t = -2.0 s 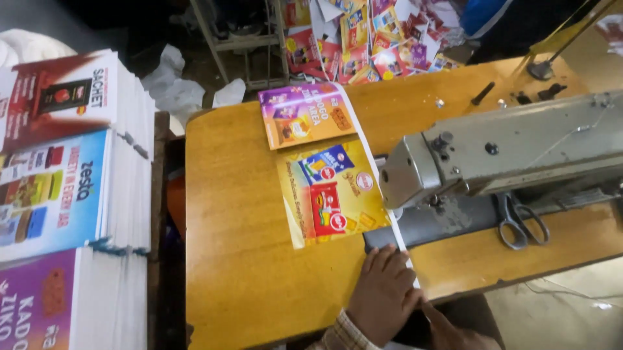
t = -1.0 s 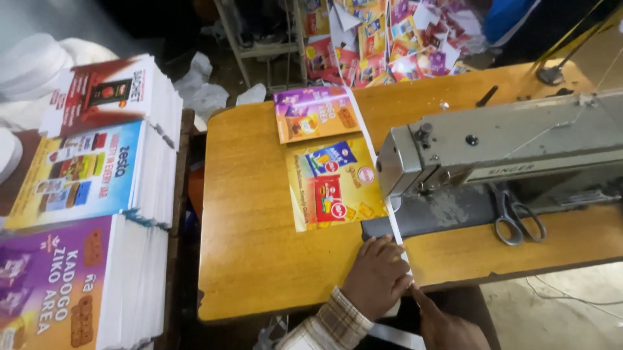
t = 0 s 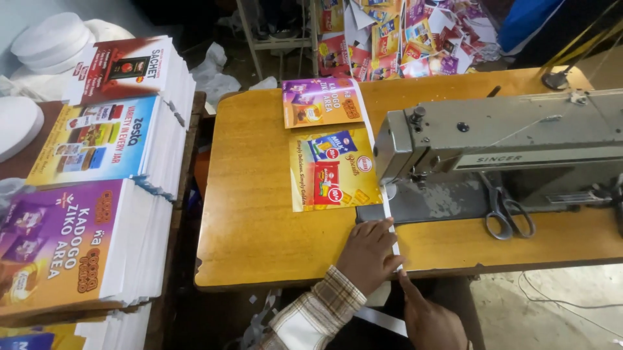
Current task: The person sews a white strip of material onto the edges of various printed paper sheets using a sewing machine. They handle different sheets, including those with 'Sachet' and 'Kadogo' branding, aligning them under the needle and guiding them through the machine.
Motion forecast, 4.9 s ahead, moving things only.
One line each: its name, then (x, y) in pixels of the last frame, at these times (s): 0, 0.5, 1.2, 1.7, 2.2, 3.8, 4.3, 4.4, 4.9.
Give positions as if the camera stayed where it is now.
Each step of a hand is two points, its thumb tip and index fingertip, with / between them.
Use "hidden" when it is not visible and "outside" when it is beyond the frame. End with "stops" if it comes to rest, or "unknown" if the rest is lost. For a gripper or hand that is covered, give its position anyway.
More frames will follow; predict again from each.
white fabric strip: (388, 214) (389, 218) (392, 228) (395, 228) (391, 228) (395, 240) stops
yellow biscuit advert sheet: (41, 338) (41, 338) (41, 338) (41, 338) (41, 338) hidden hidden (309, 220) (329, 230)
left hand: (403, 259)/(395, 243) (398, 263)/(397, 255) (395, 281)/(402, 267) (276, 267)/(267, 251) (135, 266)/(92, 259) unknown
right hand: (409, 305)/(403, 273) (407, 305)/(401, 276) (409, 304)/(401, 276) (412, 298)/(405, 267) (409, 297)/(402, 269) (406, 307)/(403, 276) (403, 316)/(399, 277) (403, 318)/(400, 277) (388, 306)/(399, 277)

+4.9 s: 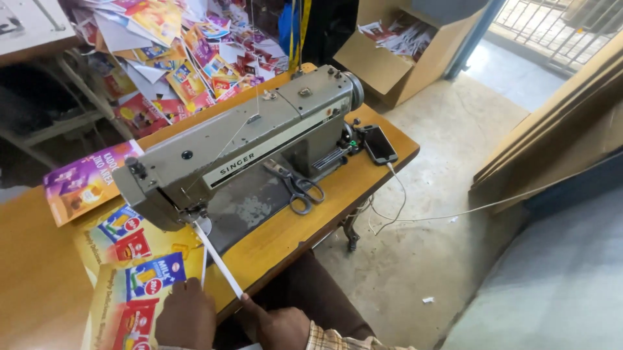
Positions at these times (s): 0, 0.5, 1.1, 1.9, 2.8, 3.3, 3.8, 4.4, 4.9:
white fabric strip: (221, 264) (212, 262) (220, 276) (228, 285) (217, 274) (212, 269) (242, 267) (217, 288) (220, 284)
yellow biscuit advert sheet: (134, 303) (167, 324) (170, 331) (180, 330) hidden hidden hidden outside outside
left hand: (204, 293)/(197, 293) (224, 283)/(218, 280) (219, 299)/(216, 296) (161, 319)/(160, 304) (51, 349)/(45, 326) unknown
right hand: (249, 326)/(243, 294) (253, 325)/(242, 298) (254, 323)/(241, 299) (254, 320)/(243, 296) (254, 319)/(241, 299) (247, 317)/(233, 290) (274, 323)/(271, 306) (253, 328)/(243, 301) (257, 322)/(245, 299)

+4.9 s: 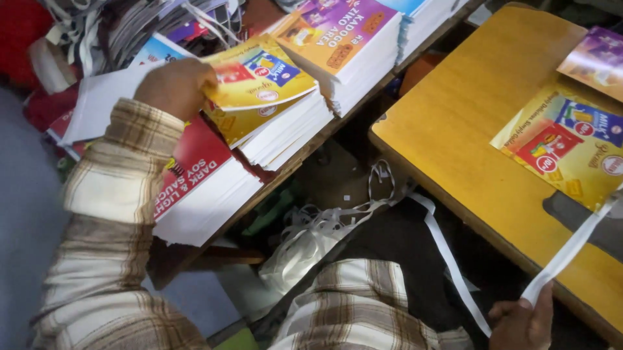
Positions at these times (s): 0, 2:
red soy sauce advert sheet: (180, 163) (480, 122)
left hand: (205, 98)/(212, 94) (464, 178)/(450, 175)
right hand: (530, 301)/(549, 281) (515, 293)/(539, 274)

